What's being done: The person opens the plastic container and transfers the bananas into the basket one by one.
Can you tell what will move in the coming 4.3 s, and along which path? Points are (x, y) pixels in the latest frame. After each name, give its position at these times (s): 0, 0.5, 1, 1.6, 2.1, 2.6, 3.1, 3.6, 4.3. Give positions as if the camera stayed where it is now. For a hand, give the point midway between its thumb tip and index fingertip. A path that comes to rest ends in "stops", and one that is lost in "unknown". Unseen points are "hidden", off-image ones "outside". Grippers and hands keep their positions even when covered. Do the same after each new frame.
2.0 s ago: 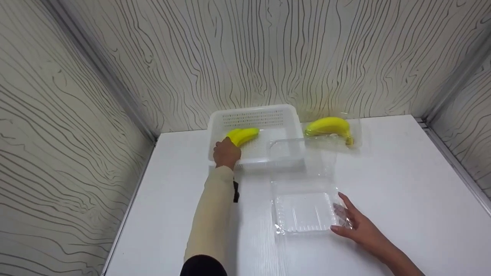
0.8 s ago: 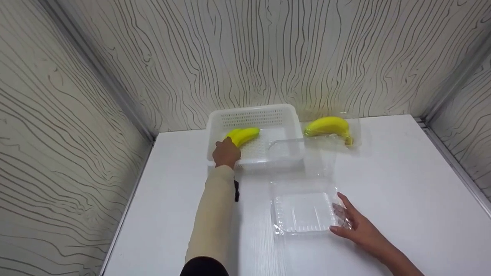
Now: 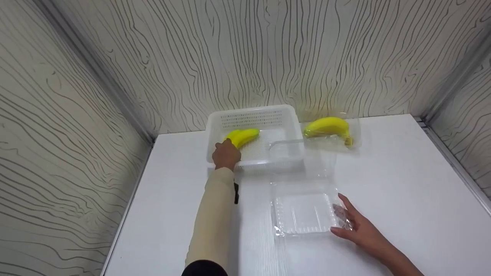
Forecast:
left hand: (239, 154) (239, 155) (240, 155) (240, 156) (247, 155) (268, 196) (287, 217) (290, 219) (292, 217)

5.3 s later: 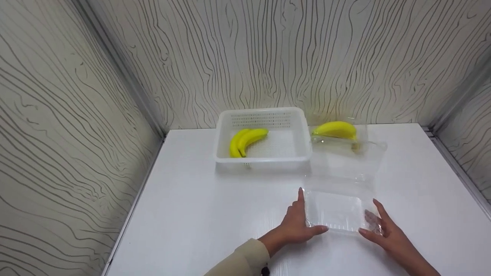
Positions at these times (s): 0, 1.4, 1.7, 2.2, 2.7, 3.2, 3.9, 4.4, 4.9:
empty clear plastic clamshell container: (341, 193) (366, 189) (374, 187) (386, 185) (398, 185) (404, 180) (410, 179) (410, 173) (411, 164)
left hand: (319, 213) (338, 207) (342, 205) (352, 204) (365, 206) (376, 208) (387, 212) (362, 218) (316, 211)
right hand: (374, 219) (400, 218) (406, 217) (417, 217) (433, 220) (446, 219) (459, 214) (463, 203) (458, 191)

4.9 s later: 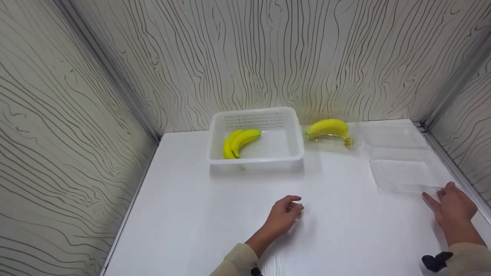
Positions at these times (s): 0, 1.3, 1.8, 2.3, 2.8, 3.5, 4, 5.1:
clear plastic container with a banana: (331, 133) (331, 133) (331, 133) (331, 133) (330, 133) (329, 132) (330, 137) (330, 147)
left hand: (309, 209) (280, 213) (268, 204) (268, 199) (271, 200) (268, 200) (268, 200) (297, 180)
right hand: (448, 185) (453, 185) (403, 196) (364, 176) (350, 137) (336, 137) (337, 142) (350, 145)

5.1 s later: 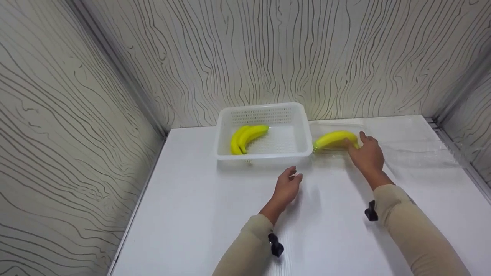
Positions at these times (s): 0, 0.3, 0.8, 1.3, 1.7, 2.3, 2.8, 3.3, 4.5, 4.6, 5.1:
clear plastic container with a banana: (338, 143) (338, 145) (338, 153) (341, 166) (337, 181) (322, 192) (319, 197) stops
left hand: (305, 177) (320, 164) (319, 165) (322, 175) (320, 187) (304, 198) (299, 202) (299, 201) (319, 201) unknown
right hand: (360, 142) (360, 143) (362, 152) (365, 166) (361, 179) (347, 192) (345, 198) (353, 201) (352, 211) stops

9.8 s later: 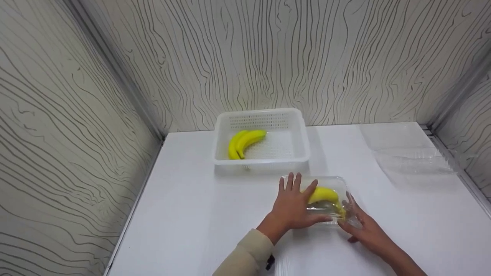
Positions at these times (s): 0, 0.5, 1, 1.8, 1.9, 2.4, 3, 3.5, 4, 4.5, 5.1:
left hand: (330, 205) (322, 207) (322, 205) (321, 203) (321, 203) (321, 202) (321, 200) (321, 199) (321, 198) stops

